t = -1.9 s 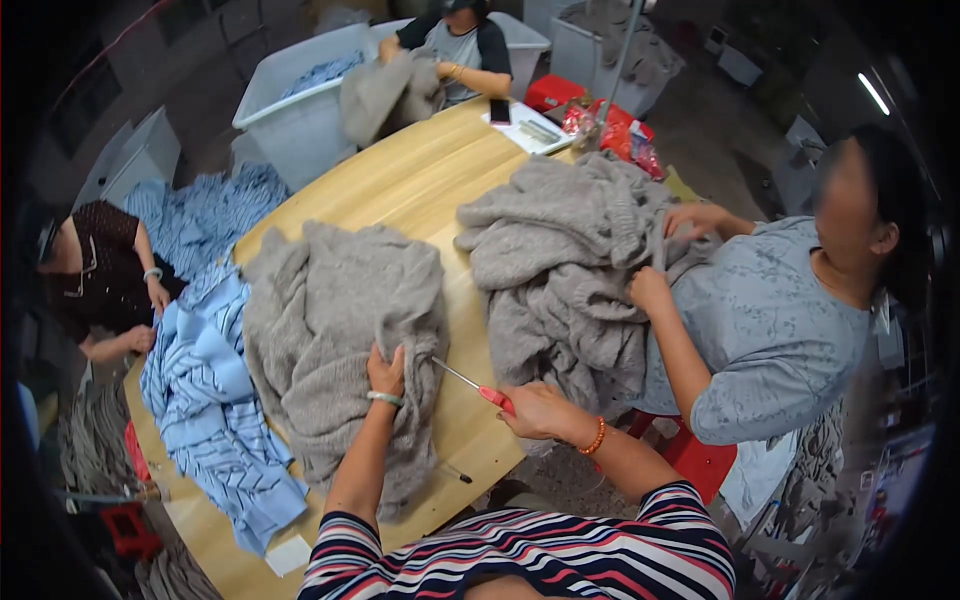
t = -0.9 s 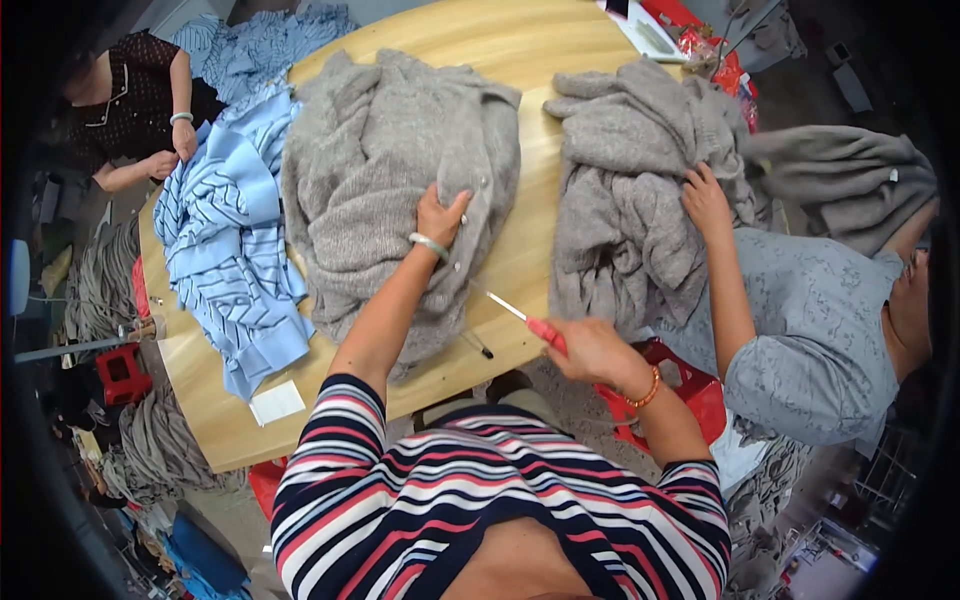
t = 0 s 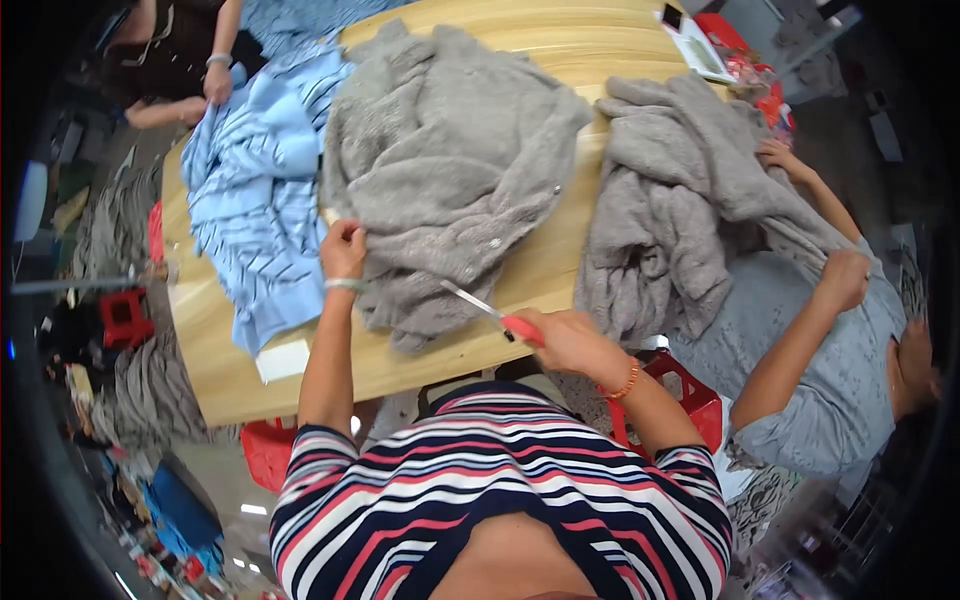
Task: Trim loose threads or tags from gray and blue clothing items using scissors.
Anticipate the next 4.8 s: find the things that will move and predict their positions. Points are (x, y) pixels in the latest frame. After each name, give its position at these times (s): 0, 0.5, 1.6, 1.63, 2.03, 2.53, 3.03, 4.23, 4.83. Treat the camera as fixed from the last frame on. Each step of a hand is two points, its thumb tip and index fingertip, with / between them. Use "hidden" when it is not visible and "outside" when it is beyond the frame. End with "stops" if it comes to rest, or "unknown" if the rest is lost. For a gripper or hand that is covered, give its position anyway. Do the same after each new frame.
red-handled air blow gun with metal nozzle: (519, 327) hidden (536, 225) (534, 225) (569, 238) (570, 261) (563, 272) (529, 244) (511, 239)
gray knit cardigan: (458, 162) (586, 168) (452, 216) (452, 215) (463, 214) (468, 214) (472, 189) stops
left hand: (359, 232)/(354, 228) (585, 352)/(601, 353) (496, 353)/(476, 311) (499, 347)/(475, 305) (510, 288)/(472, 260) (474, 168)/(475, 132) (480, 238)/(470, 206) (452, 164)/(451, 166) (449, 175)/(449, 171)
right hand: (528, 341)/(518, 317) (575, 211)/(577, 169) (528, 243)/(534, 212) (524, 241)/(530, 210) (557, 255)/(559, 230) (568, 277)/(565, 246) (559, 290)/(559, 257) (531, 259)/(529, 231) (521, 251)/(519, 232)

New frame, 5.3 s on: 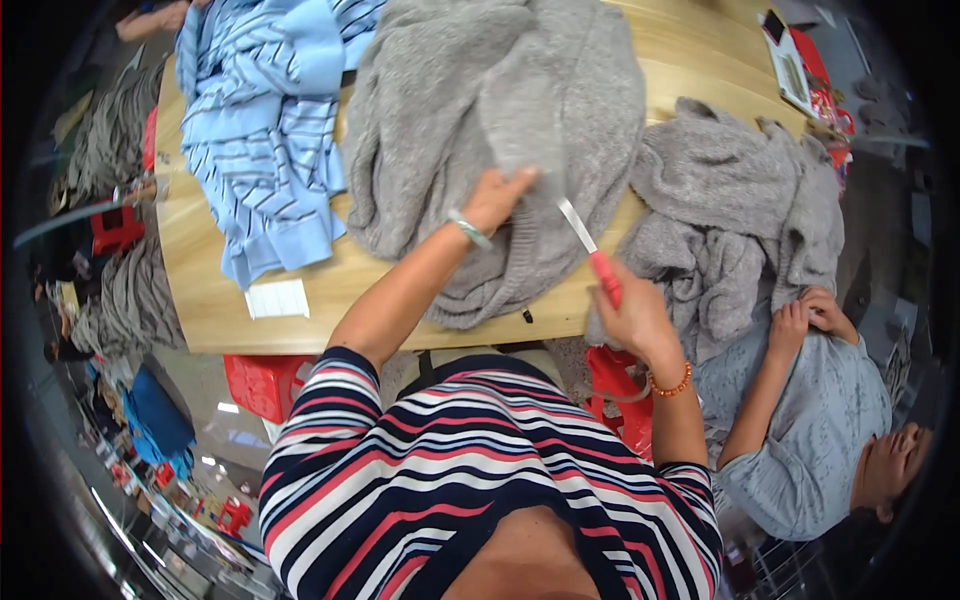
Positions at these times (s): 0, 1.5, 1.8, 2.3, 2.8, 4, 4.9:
red-handled air blow gun with metal nozzle: (605, 273) (645, 276) (610, 322) (595, 349) (604, 297) (591, 343) (791, 240)
gray knit cardigan: (525, 150) (511, 160) (518, 148) (507, 157) (511, 165) (521, 159) (751, 128)
left hand: (531, 170)/(524, 177) (545, 304)/(555, 275) (534, 240)/(539, 190) (541, 280)/(544, 236) (548, 281)/(553, 240) (505, 271)/(493, 254) (626, 304)/(640, 267)
right hand: (592, 302)/(593, 268) (640, 290)/(640, 256) (611, 336)/(614, 310) (604, 364)/(606, 347) (608, 318)/(610, 299) (603, 357)/(606, 339) (771, 234)/(765, 240)

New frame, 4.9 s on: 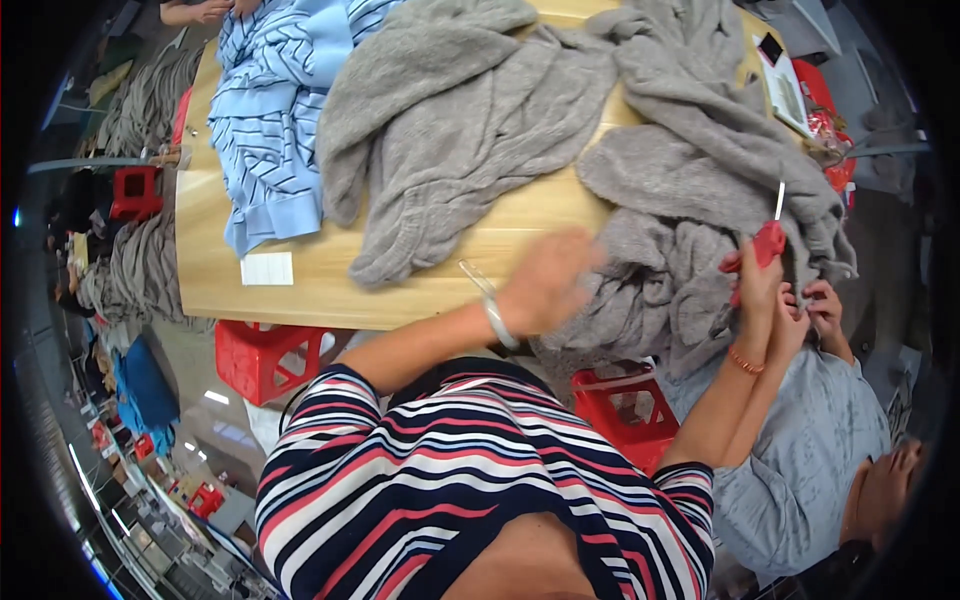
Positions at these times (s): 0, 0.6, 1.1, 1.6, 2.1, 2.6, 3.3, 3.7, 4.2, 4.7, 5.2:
red-handled air blow gun with metal nozzle: (768, 242) (566, 269) (540, 267) (514, 293) (495, 316) (526, 280) (584, 251) (567, 275) (552, 293) (523, 285) (496, 295)
gray knit cardigan: (473, 142) (473, 142) (477, 137) (465, 147) (469, 161) (458, 184) (487, 160) (491, 167) (491, 167) (491, 148) (547, 167)
left hand: (578, 292)/(590, 252) (470, 207)/(465, 178) (478, 172)/(481, 179) (462, 191)/(459, 185) (429, 219)/(432, 215) (471, 294)/(474, 290) (501, 269)/(505, 262) (399, 157)/(378, 135) (373, 129)/(350, 105) (427, 281)/(428, 287) (475, 277)/(485, 258)
right hand: (745, 235)/(741, 243) (567, 286)/(570, 247) (541, 286)/(545, 252) (517, 312)/(514, 283) (503, 329)/(496, 298) (522, 294)/(521, 259) (570, 268)/(578, 236) (570, 292)/(577, 259) (547, 305)/(554, 281) (525, 306)/(531, 275) (494, 314)/(505, 277)

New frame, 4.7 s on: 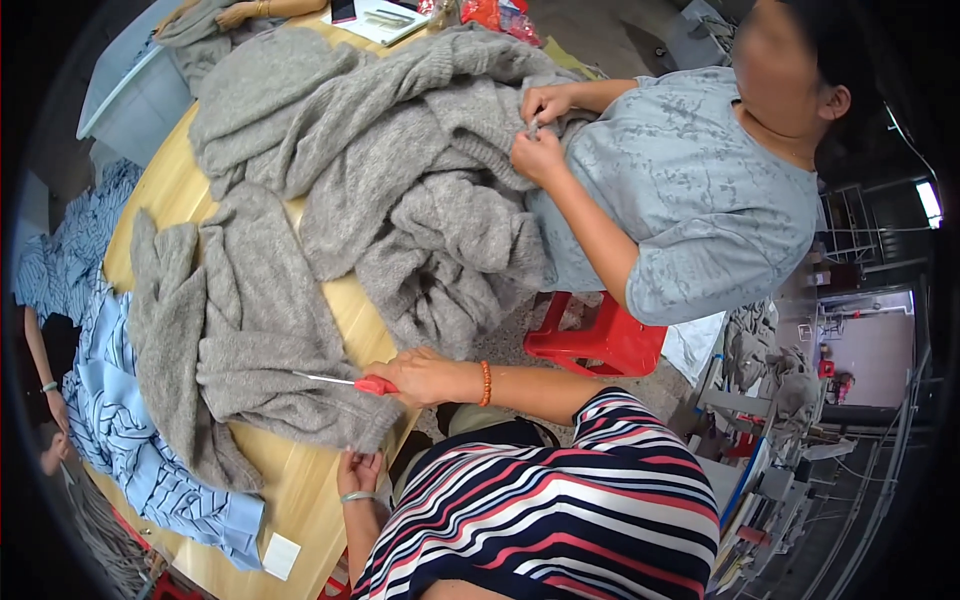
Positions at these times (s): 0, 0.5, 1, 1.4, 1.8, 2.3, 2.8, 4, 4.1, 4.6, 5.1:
red-handled air blow gun with metal nozzle: (375, 385) (359, 420) (371, 381) (419, 259) (407, 304) (487, 223) (496, 240) (429, 340) (432, 340) (421, 386) (424, 388)
gray knit cardigan: (270, 330) (282, 318) (275, 327) (294, 320) (303, 324) (301, 303) (301, 311) (291, 296) stops
left hand: (349, 446)/(355, 447) (341, 424)/(333, 406) (361, 398)/(339, 385) (348, 412)/(339, 395) (268, 432)/(270, 431) (347, 377)/(343, 372) (381, 362)/(384, 347) (337, 337)/(298, 317) (345, 351)/(309, 331) (312, 337)/(314, 330) (340, 387)/(330, 379)
right hand: (393, 394)/(371, 373) (375, 430)/(348, 405) (377, 393)/(366, 381) (409, 291)/(403, 283) (406, 329)/(383, 308) (466, 234)/(468, 229) (482, 251)/(480, 235) (435, 357)/(429, 337) (434, 356)/(425, 332) (434, 393)/(423, 376) (433, 397)/(422, 379)

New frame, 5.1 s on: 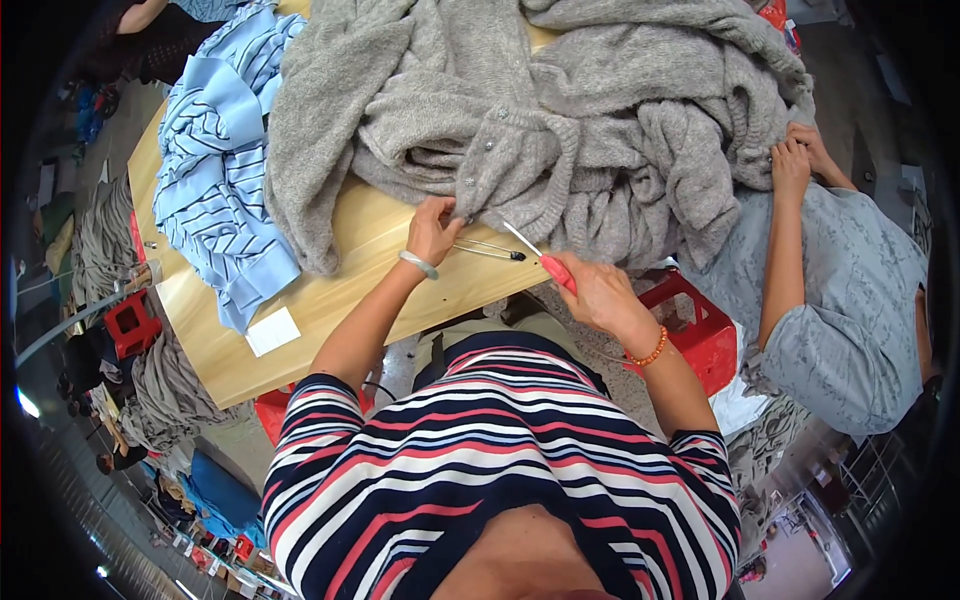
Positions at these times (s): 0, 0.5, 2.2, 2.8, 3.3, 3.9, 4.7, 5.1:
red-handled air blow gun with metal nozzle: (557, 270) (567, 252) (645, 199) (457, 188) (444, 188) (438, 192) stops
gray knit cardigan: (462, 112) (465, 106) (665, 89) stops
left hand: (462, 214)/(456, 201) (485, 171)/(477, 153) (654, 173)/(662, 168) (436, 149)/(455, 153) (426, 157)/(441, 163) (423, 159)/(436, 164) stops
right hand: (559, 284)/(559, 261) (566, 266)/(568, 239) (638, 221)/(687, 170) (742, 226)/(737, 207) (783, 200)/(776, 181) (794, 178)/(789, 161) stops

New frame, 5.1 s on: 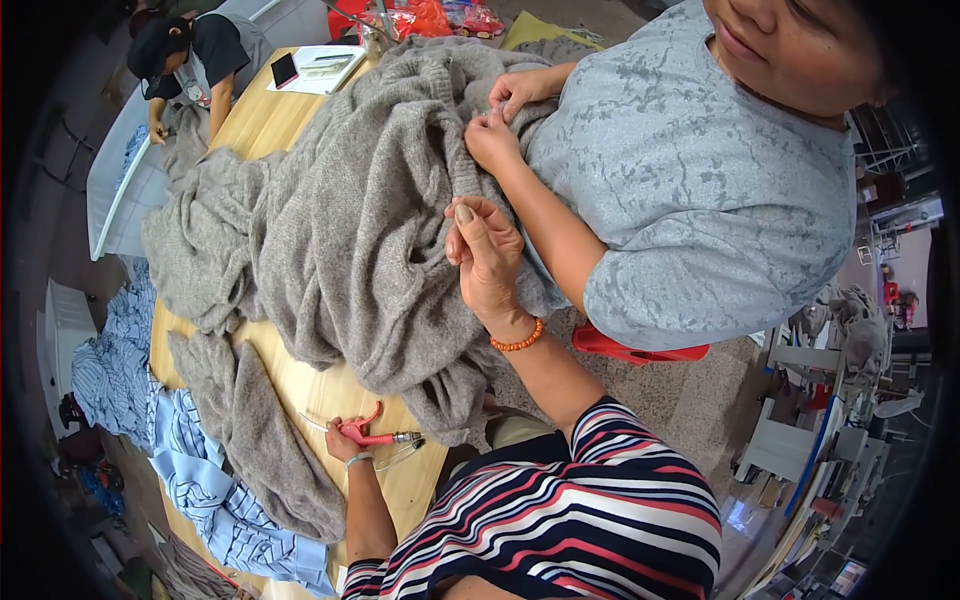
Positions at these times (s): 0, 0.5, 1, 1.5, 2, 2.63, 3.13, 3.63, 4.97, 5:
red-handled air blow gun with metal nozzle: (355, 432) (355, 429) (362, 431) (377, 442) (352, 418) (361, 396) (381, 376) (377, 373) (422, 396) (422, 395)
gray knit cardigan: (255, 427) (255, 427) (255, 427) (255, 427) (269, 421) (307, 405) (306, 415) (296, 411) (310, 411) (310, 410)
left hand: (326, 422)/(337, 418) (327, 418)/(338, 415) (335, 431)/(344, 433) (338, 433)/(354, 422) (284, 496)/(278, 498) (310, 438)/(304, 440) (184, 397)/(174, 378) (366, 426)/(326, 427) (386, 404)/(361, 383) (387, 404)/(361, 383)
right hand: (467, 209)/(454, 205) (463, 209)/(457, 203) (390, 409)/(380, 391) (397, 451)/(362, 427) (365, 432)/(370, 420) (374, 411)/(384, 405) (391, 393)/(401, 388) (393, 386)/(389, 373) (446, 409)/(442, 396) (444, 407)/(440, 393)

